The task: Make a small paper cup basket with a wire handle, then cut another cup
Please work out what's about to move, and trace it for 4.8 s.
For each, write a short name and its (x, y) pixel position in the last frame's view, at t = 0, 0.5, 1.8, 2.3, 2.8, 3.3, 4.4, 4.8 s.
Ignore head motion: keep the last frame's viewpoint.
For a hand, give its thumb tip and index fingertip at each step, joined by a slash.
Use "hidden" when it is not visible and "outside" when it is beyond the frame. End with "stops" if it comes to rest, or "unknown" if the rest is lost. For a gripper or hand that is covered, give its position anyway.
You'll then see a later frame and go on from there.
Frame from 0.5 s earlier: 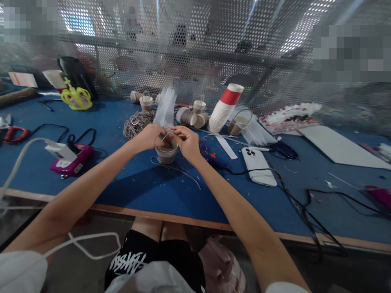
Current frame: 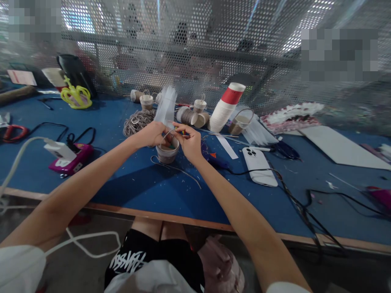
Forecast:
left hand: (168, 142)/(168, 143) (165, 142)/(166, 145) (160, 145)/(173, 140) (166, 145)/(171, 144) (166, 142)/(166, 142) (165, 141)/(164, 141) (167, 137)/(168, 137) (165, 136)/(166, 138)
right hand: (171, 130)/(173, 133) (169, 131)/(171, 135) (165, 135)/(169, 133) (165, 136)/(168, 137) (176, 137)/(177, 130) (162, 163)/(166, 138) (161, 168)/(164, 143) (160, 168)/(164, 143)

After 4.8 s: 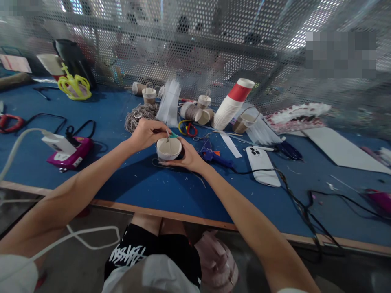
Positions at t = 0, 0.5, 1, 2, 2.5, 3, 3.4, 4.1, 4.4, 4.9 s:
twine-wrapped paper cup basket with handle: (169, 150) (169, 150) (169, 151) (176, 146) (176, 144) (179, 143) (179, 144) (173, 147) stops
left hand: (170, 132)/(170, 134) (171, 131)/(172, 131) (172, 131)/(172, 131) (165, 130)/(167, 131) (167, 127)/(166, 130) (171, 128)/(173, 127) (171, 130)/(174, 128) (171, 130)/(173, 132) stops
right hand: (164, 165)/(167, 139) (164, 165)/(168, 139) (179, 163)/(180, 139) (172, 151)/(176, 135) (170, 153)/(179, 134) (174, 154)/(181, 131) (172, 156)/(182, 134) (162, 159)/(175, 141) (161, 159)/(174, 142) (218, 165)/(219, 153)

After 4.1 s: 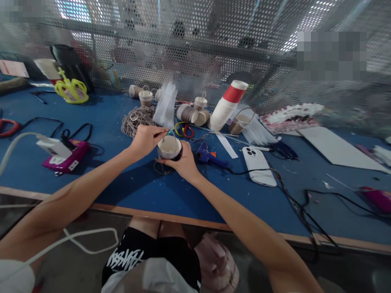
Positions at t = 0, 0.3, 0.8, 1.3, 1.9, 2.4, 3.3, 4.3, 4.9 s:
blue hot glue gun: (210, 157) (210, 157) (210, 158) (217, 144) (203, 133) (195, 138) stops
right hand: (158, 161)/(171, 143) (157, 161)/(171, 144) (214, 166)/(215, 154) (216, 153)/(219, 150) (199, 144)/(199, 140) (197, 145)/(201, 144) (198, 145)/(202, 144) (198, 145)/(203, 144) (194, 143)/(202, 144)

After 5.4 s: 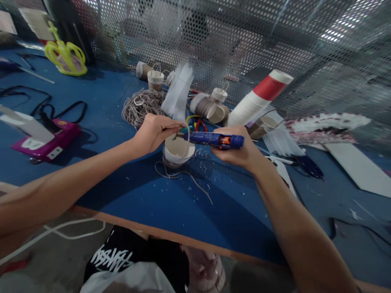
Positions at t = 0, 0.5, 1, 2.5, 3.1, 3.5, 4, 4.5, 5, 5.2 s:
right hand: (214, 146)/(222, 148) (213, 147)/(222, 149) (213, 147)/(221, 149) (210, 147)/(218, 149) (202, 152)/(211, 147) (211, 148)/(221, 151) stops

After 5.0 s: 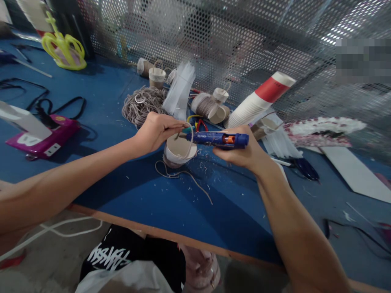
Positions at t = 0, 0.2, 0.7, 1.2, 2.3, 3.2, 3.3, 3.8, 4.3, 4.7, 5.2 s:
blue hot glue gun: (221, 140) (220, 140) (219, 142) (221, 140) (219, 134) (219, 130) (217, 130) (220, 128) (217, 129) (218, 129) (235, 136)
right hand: (214, 148)/(225, 150) (213, 148)/(225, 151) (210, 162)/(208, 149) (239, 134)/(212, 138) (224, 133)/(217, 124) (217, 147)/(219, 125) (217, 147)/(216, 128) (218, 142)/(215, 132) (222, 126)/(223, 129) (220, 127)/(227, 127) (242, 126)/(243, 129)

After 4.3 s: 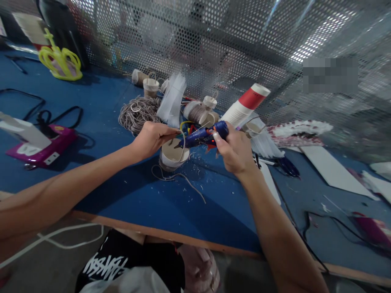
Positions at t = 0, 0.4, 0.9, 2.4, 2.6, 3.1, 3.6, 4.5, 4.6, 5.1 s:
blue hot glue gun: (205, 135) (205, 136) (219, 141) (215, 158) (214, 159) (214, 159) (214, 159) (202, 153) (200, 152) (227, 150)
translucent glue stick: hidden hidden hidden hidden hidden (231, 140) (262, 104) (307, 154) (306, 156) (303, 159)
left hand: (176, 133)/(180, 136) (179, 133)/(180, 137) (180, 134)/(181, 137) (172, 135)/(176, 135) (173, 136)/(175, 135) (174, 137)/(176, 136) (150, 110)/(157, 83) (216, 167)/(214, 140) (215, 168)/(214, 137) (220, 162)/(215, 143)
right hand: (210, 132)/(211, 134) (208, 132)/(215, 132) (226, 132)/(228, 134) (213, 142)/(220, 146) (239, 144)/(242, 138) (238, 144)/(235, 142) (257, 140)/(263, 138) (277, 140)/(263, 150) (279, 140)/(263, 150) (295, 143)/(273, 151)

